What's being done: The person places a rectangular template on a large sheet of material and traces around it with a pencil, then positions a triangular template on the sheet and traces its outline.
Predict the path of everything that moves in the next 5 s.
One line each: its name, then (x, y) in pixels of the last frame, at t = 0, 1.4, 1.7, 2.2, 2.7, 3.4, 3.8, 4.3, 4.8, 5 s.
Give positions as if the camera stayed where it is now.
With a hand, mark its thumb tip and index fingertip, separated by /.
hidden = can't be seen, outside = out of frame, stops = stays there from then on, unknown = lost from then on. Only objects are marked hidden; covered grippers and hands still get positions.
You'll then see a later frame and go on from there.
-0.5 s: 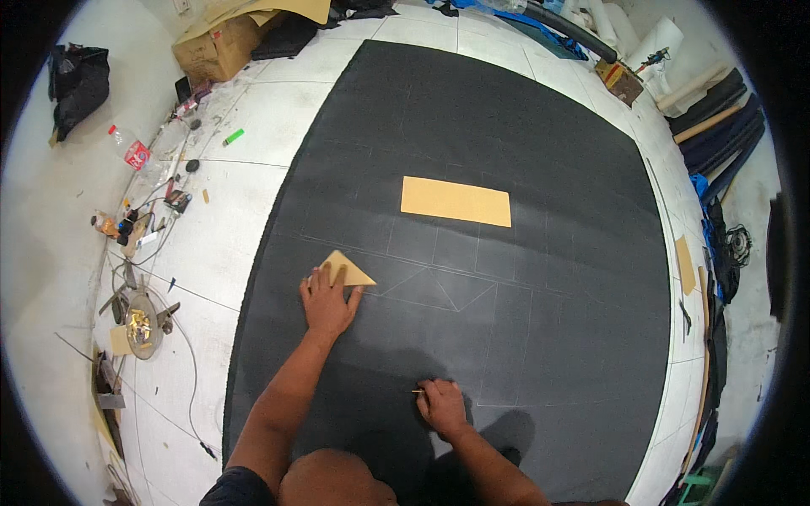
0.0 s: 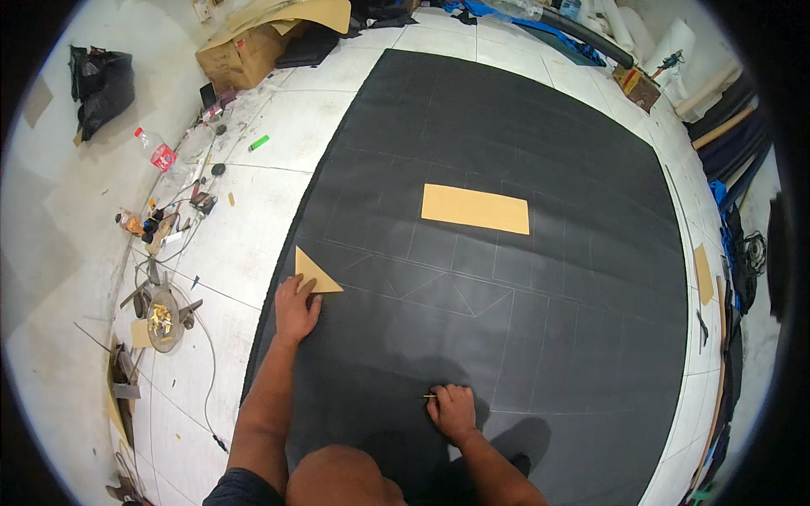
triangular tan cardboard template: (313, 275) (337, 262) stops
short thin pencil: (429, 396) (361, 285) (362, 285) (364, 284) (365, 284) (363, 286) (362, 286) (363, 283) (377, 280) (383, 277)
left hand: (315, 295)/(310, 278) (334, 277)/(327, 264) (332, 277)/(327, 265) (333, 276)/(327, 262) (329, 275)/(327, 262) (325, 275)/(324, 263) (325, 276)/(325, 263) (328, 275)/(329, 260) (364, 282)/(353, 270) (372, 280)/(356, 263)
right hand: (430, 402)/(433, 391) (351, 286)/(371, 259) (352, 286)/(374, 258) (354, 286)/(376, 259) (354, 286)/(376, 258) (353, 287)/(374, 260) (353, 287)/(374, 260) (355, 287)/(377, 261) (367, 292)/(380, 256) (377, 289)/(382, 259)

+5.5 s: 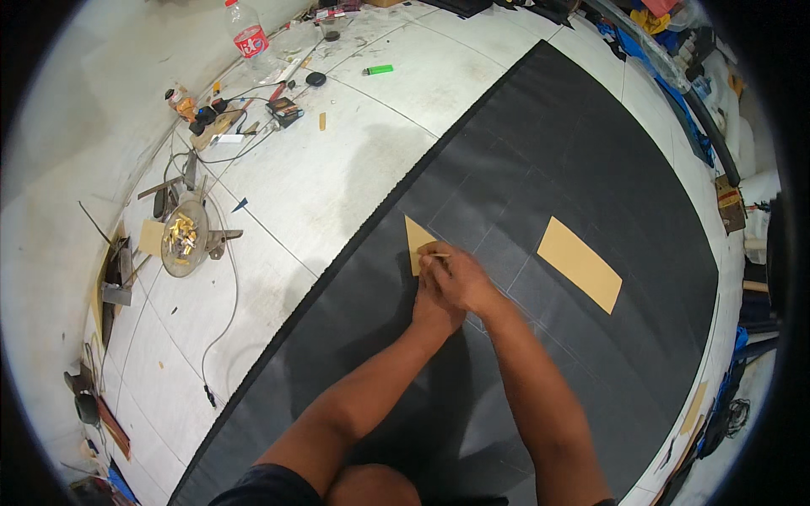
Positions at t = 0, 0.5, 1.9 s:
short thin pencil: (439, 256) (427, 262) (420, 255)

